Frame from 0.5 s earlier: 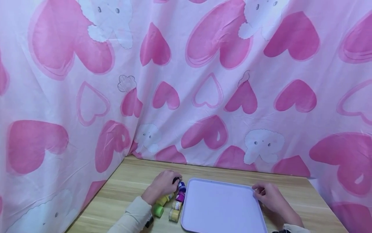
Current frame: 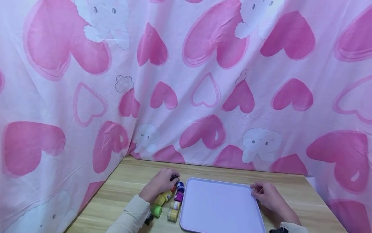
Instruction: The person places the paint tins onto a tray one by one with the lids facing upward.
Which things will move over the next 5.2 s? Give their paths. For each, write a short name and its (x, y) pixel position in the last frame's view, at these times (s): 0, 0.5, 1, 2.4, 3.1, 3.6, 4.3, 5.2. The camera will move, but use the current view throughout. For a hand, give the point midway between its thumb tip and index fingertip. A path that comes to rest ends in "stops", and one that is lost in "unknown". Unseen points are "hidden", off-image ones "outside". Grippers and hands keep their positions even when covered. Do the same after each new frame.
black paint tin: (174, 178) (181, 175) (188, 177) (192, 181) stops
left hand: (179, 181) (185, 176) (192, 178) (190, 177) (180, 181) (182, 186) (182, 188) (181, 191)

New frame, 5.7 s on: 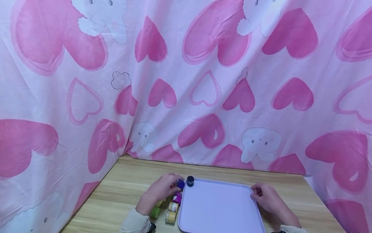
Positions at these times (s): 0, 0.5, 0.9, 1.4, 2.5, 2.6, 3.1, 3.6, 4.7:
dark violet paint tin: (180, 184) (182, 179) (184, 177) (190, 174) (198, 181) stops
left hand: (182, 186) (184, 182) (187, 179) (194, 174) (201, 182) (201, 182) (199, 179) (190, 176) (166, 177)

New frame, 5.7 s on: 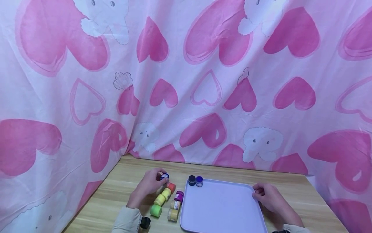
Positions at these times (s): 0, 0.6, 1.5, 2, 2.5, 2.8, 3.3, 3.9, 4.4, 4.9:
blue paint tin: (164, 177) (170, 174) (183, 173) (196, 172) (202, 173) (205, 174) (207, 178) (207, 181) stops
left hand: (167, 179) (172, 175) (187, 174) (200, 173) (206, 174) (209, 175) (211, 180) (212, 184) (211, 180) (198, 179)

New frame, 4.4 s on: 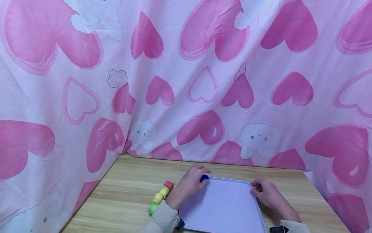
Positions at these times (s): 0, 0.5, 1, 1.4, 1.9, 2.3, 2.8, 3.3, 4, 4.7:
red-orange paint tin: (169, 185) (169, 185) (169, 185) (169, 185) (169, 185) (169, 185) (170, 182) (172, 180) (179, 177) (192, 172)
left hand: (209, 178) (196, 177) (181, 176) (175, 179) (170, 184) (170, 185) (171, 182) (174, 179) (180, 179) (196, 174)

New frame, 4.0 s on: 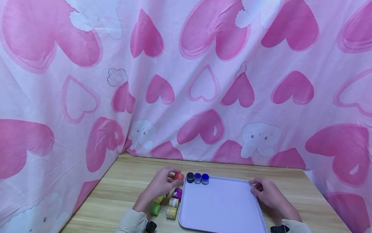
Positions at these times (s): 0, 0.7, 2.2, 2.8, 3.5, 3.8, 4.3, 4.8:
red-orange paint tin: (179, 177) (192, 172) (213, 174) (213, 178) stops
left hand: (180, 178) (196, 173) (216, 177) (216, 180) (214, 175) (208, 173) (193, 174) (183, 179)

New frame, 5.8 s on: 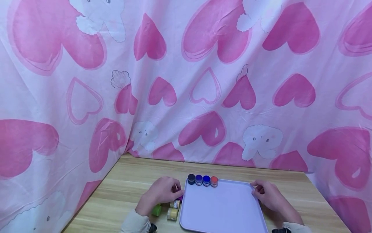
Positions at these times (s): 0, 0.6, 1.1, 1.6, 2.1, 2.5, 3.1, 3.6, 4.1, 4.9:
magenta paint tin: (180, 196) (180, 195) (182, 188) (187, 184) (190, 186) stops
ochre yellow paint tin with white label: (175, 204) (175, 204) (175, 204) (175, 204) (175, 204) (175, 204) (175, 204) (175, 204) (177, 199) (178, 197)
left hand: (183, 195) (183, 193) (185, 189) (191, 187) (193, 189) (191, 190) (186, 186) (178, 195) (177, 200) (179, 198)

